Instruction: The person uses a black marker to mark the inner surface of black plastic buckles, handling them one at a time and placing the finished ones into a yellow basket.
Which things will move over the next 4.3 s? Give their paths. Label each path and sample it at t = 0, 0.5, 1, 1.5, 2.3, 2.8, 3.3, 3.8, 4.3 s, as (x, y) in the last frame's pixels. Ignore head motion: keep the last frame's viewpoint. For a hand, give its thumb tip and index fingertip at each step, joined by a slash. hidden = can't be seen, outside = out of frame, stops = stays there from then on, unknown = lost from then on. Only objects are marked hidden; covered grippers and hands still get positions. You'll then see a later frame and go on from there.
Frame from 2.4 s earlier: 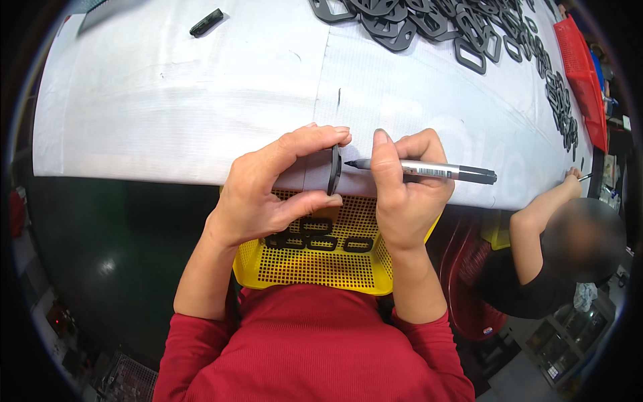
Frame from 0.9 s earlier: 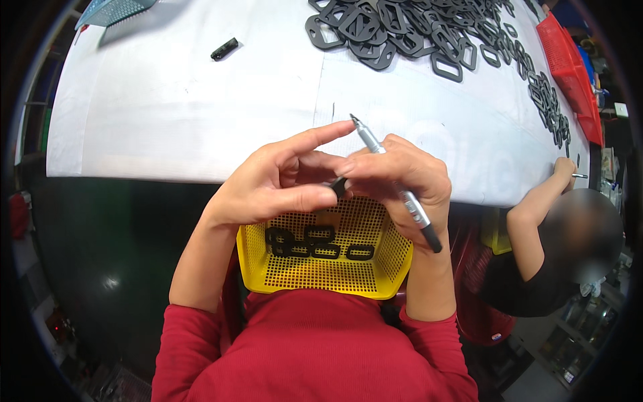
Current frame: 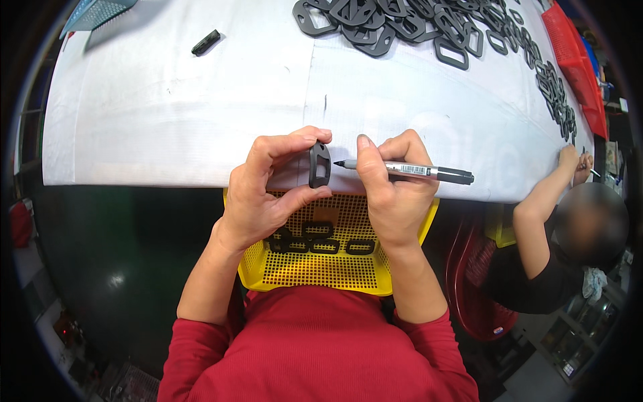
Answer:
black and silver marker: (405, 170) (399, 167) (397, 172) (429, 174) (404, 179) (399, 179) (425, 185) (433, 170) (420, 164)
black plastic buckle: (320, 165) (320, 166) (321, 167) (348, 162) (325, 180) (326, 184) (327, 182) (348, 179) (316, 168)
right hand: (362, 142)/(379, 168) (355, 141)/(372, 164) (354, 144)/(372, 166) (382, 158)/(394, 140) (361, 149)/(376, 173) (354, 155)/(372, 176) (400, 156)/(410, 176) (377, 166)/(388, 142) (384, 139)/(381, 140)

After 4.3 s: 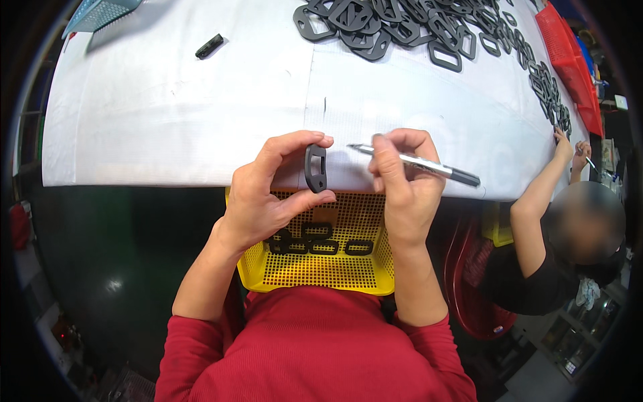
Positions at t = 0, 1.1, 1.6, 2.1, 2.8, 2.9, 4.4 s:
black and silver marker: (415, 163) (390, 172) (414, 97) (415, 63) (409, 155) (406, 159) (401, 168)
black plastic buckle: (315, 168) (319, 182) (322, 213) hidden hidden hidden hidden
black plastic buckle: hidden hidden hidden (357, 54) (315, 171) (313, 172) (323, 168)
left hand: (329, 196)/(316, 132) (326, 204)/(323, 146) (328, 240)/(341, 188) (307, 173)/(310, 134) (324, 199)/(316, 137) (325, 199)/(316, 140) (320, 197)/(315, 123)
right hand: (380, 139)/(378, 140) (346, 150)/(362, 174) (388, 66)/(391, 52) (369, 49)/(374, 34) (371, 136)/(369, 135) (367, 140)/(373, 149) (364, 153)/(366, 132)

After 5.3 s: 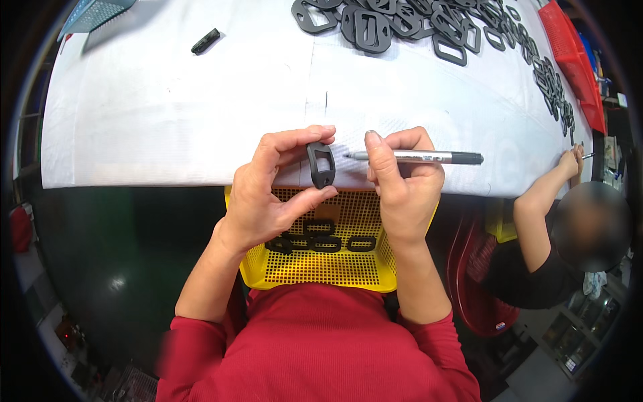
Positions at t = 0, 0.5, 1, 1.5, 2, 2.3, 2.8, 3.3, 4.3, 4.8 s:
black and silver marker: (414, 157) (402, 154) (398, 155) (420, 178) (407, 163) (418, 161) (397, 162) (393, 162) (411, 148) (406, 160)
black plastic buckle: (321, 165) (325, 166) (328, 167) (339, 170) (336, 164) (319, 161) (319, 174) (320, 178) (345, 150) (316, 171)
right hand: (370, 138)/(379, 155) (353, 132)/(366, 155) (350, 135)/(365, 157) (362, 157)/(383, 140) (363, 145)/(368, 129) (382, 139)/(380, 125) (356, 139)/(368, 161) (348, 144)/(360, 164) (380, 141)/(375, 115) (367, 138)/(376, 152)

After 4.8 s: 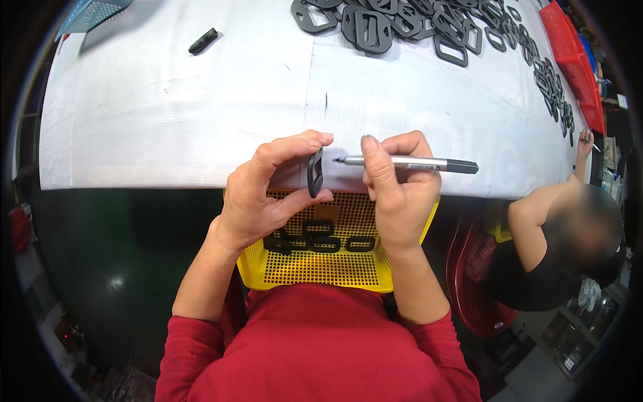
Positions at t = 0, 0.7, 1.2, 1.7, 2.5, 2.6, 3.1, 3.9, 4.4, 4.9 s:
black and silver marker: (407, 163) (392, 171) (428, 164) (390, 64) (416, 154) (412, 155) (397, 161) (413, 170) (405, 180) (410, 157)
black plastic buckle: (315, 172) (319, 183) (321, 192) (355, 243) stops
black plastic buckle: (373, 31) (373, 31) (373, 31) (382, 30) (315, 165) (315, 169) (320, 173) (318, 172) (329, 186) (308, 161)
left hand: (328, 195)/(314, 142) (330, 197)/(318, 148) (327, 216)/(320, 158) (320, 205)/(324, 174) (326, 193)/(311, 128) (321, 196)/(309, 134) (328, 199)/(317, 142) (328, 199)/(314, 141) (313, 237)/(339, 163) (326, 186)/(301, 120)
right hand: (368, 140)/(376, 155) (345, 151)/(361, 171) (406, 135)/(405, 140) (390, 58)/(376, 46) (375, 130)/(367, 126) (373, 136)/(370, 139) (353, 138)/(368, 162) (375, 142)/(383, 156) (345, 180)/(355, 167) (368, 134)/(364, 115)

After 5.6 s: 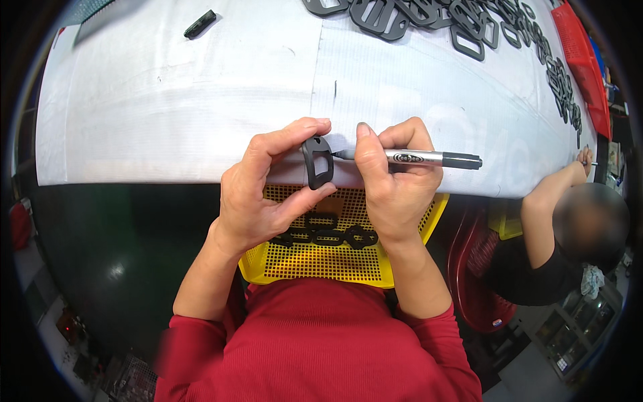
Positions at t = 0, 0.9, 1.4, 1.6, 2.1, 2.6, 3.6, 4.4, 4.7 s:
black and silver marker: (408, 158) (419, 183) (431, 167) (416, 163) (405, 174) (403, 173) (423, 166) (405, 164) (405, 164)
black plastic buckle: (318, 162) (344, 167) (323, 163) (319, 166) (319, 182) (320, 184) (343, 176) (321, 169) hidden
left hand: (329, 185)/(312, 127) (334, 183)/(354, 128) (333, 191)/(325, 120) (331, 189)/(323, 131) (329, 196)/(323, 149) (332, 196)/(325, 151) (357, 224)/(358, 131) (333, 196)/(317, 140) unknown
right hand: (360, 130)/(379, 155) (360, 164)/(379, 146) (393, 143)/(388, 130) (371, 142)/(380, 152) (354, 150)/(375, 173) (350, 151)/(372, 173) (382, 143)/(366, 112) (352, 139)/(373, 164) (352, 141)/(372, 162)

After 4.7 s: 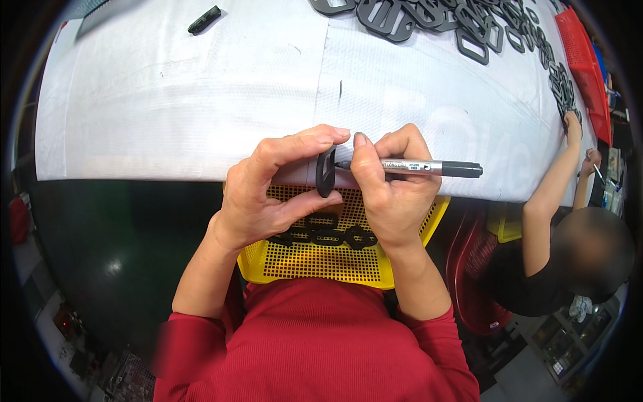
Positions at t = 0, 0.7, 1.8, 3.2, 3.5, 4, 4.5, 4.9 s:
black and silver marker: (409, 167) (386, 39) (421, 159) (415, 168) (434, 171) (448, 147) (426, 160) (410, 159)
black plastic buckle: (380, 14) (378, 10) (332, 170) (329, 167) (331, 166) (360, 157) (324, 159) (323, 156)
right hand: (356, 142)/(376, 164) (379, 32)/(378, 16) (363, 140)/(374, 135) (371, 142)/(388, 165) (397, 144)/(409, 155) (384, 151)/(397, 125) (384, 131)/(393, 146) (366, 129)/(381, 154)

